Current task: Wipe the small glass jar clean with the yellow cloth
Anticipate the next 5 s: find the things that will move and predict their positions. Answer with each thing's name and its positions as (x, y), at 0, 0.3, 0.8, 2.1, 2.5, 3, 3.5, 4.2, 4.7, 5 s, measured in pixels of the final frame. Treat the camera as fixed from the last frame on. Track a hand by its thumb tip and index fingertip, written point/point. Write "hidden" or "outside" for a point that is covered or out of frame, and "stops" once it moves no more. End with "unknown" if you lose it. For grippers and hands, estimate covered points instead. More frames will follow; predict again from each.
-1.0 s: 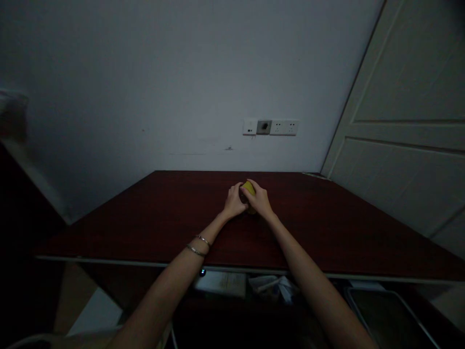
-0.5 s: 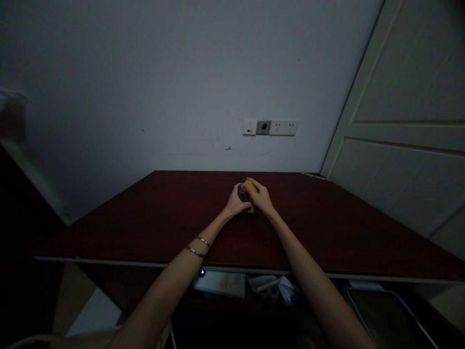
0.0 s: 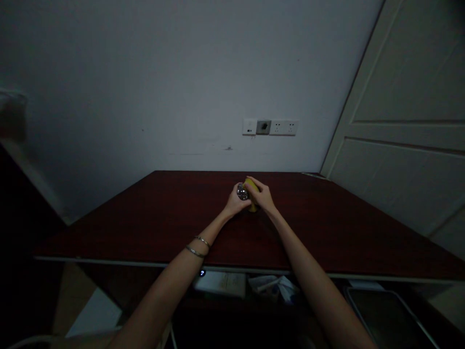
left hand: (250, 201)/(245, 184) (251, 204)/(245, 184) (254, 205)/(248, 185) (254, 202)/(247, 190) (253, 202)/(245, 189) (252, 197)/(244, 187) (247, 189)/(244, 190) (247, 189)/(246, 195) (237, 182)/(246, 191) (247, 198)/(246, 185)
right hand: (247, 184)/(247, 178) (249, 183)/(249, 180) (252, 181)/(251, 180) (249, 184)/(249, 180) (248, 184)/(248, 179) (249, 184)/(248, 179) (250, 194)/(246, 179) (241, 201)/(244, 180) (244, 191)/(247, 180) (245, 187)/(245, 183)

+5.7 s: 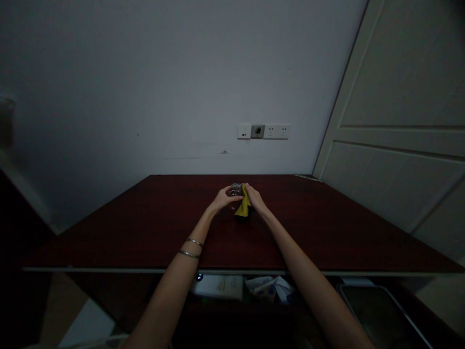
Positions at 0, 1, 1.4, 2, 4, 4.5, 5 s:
yellow cloth: (244, 202) (246, 196) (242, 189) (243, 196) stops

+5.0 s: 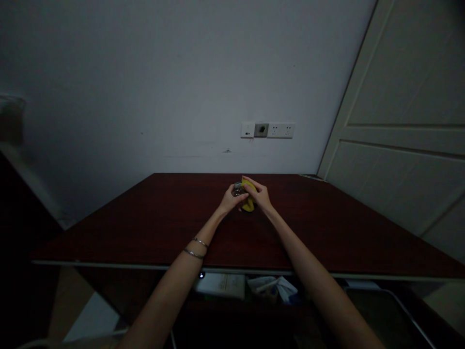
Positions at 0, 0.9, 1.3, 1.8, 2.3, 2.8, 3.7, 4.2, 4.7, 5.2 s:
left hand: (248, 195)/(242, 187) (250, 201)/(242, 191) (245, 200)/(238, 190) (246, 200)/(238, 191) (250, 204)/(243, 191) (246, 192)/(245, 192) (237, 185)/(247, 195) (247, 203)/(236, 183) (246, 204)/(242, 189) (246, 205)/(238, 186)
right hand: (245, 186)/(244, 177) (245, 186)/(244, 181) (240, 194)/(237, 187) (240, 195)/(237, 188) (248, 185)/(246, 181) (250, 197)/(245, 179) (245, 192)/(249, 176) (244, 189)/(246, 181) (243, 190)/(242, 186) (242, 191)/(239, 184)

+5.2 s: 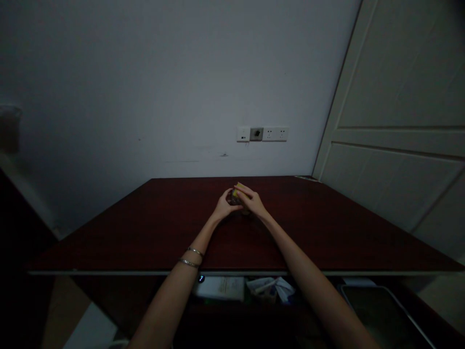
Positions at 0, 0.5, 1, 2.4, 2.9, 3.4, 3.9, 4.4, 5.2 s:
yellow cloth: (239, 193) (241, 191) (244, 202) (246, 202) (239, 193) (238, 192) (241, 194) (247, 200) (246, 200)

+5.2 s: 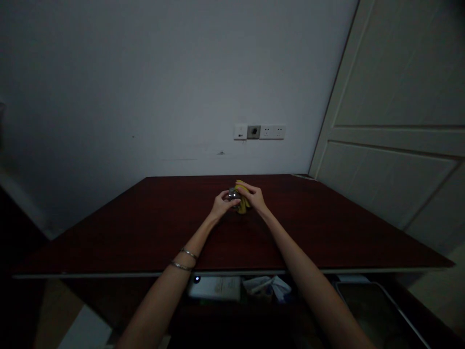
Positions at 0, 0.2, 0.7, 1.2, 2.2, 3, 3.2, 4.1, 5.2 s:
left hand: (240, 200)/(234, 192) (240, 200)/(233, 192) (239, 199)/(232, 192) (240, 200)/(234, 193) (222, 187)/(232, 197) (241, 205)/(234, 191) stops
right hand: (239, 189)/(237, 184) (240, 189)/(237, 184) (239, 190)/(237, 184) (241, 188)/(237, 183) (236, 194)/(239, 182) (240, 187)/(236, 185) (240, 186)/(235, 183) (233, 196)/(231, 189) (234, 197)/(231, 191)

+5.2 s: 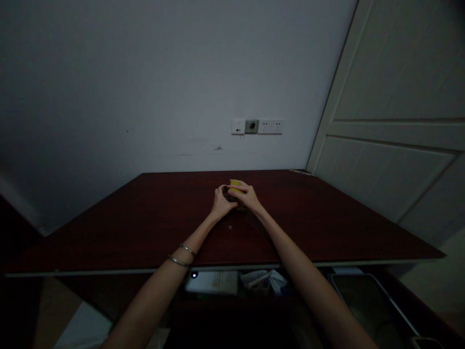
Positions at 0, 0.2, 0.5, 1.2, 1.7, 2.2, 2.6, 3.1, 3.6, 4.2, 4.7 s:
yellow cloth: (237, 188) (240, 197) (243, 201) (242, 198) (240, 196) (241, 196) (240, 195) (240, 194) (242, 198) (240, 195) (240, 194)
right hand: (231, 192)/(228, 186) (233, 188)/(231, 183) (237, 184)/(236, 181) (237, 183)/(234, 179) (236, 184)/(234, 179) (237, 184)/(234, 179) (235, 186)/(232, 181) (235, 187)/(232, 184) (237, 184)/(233, 181) (233, 189)/(230, 184) (235, 190)/(232, 185)

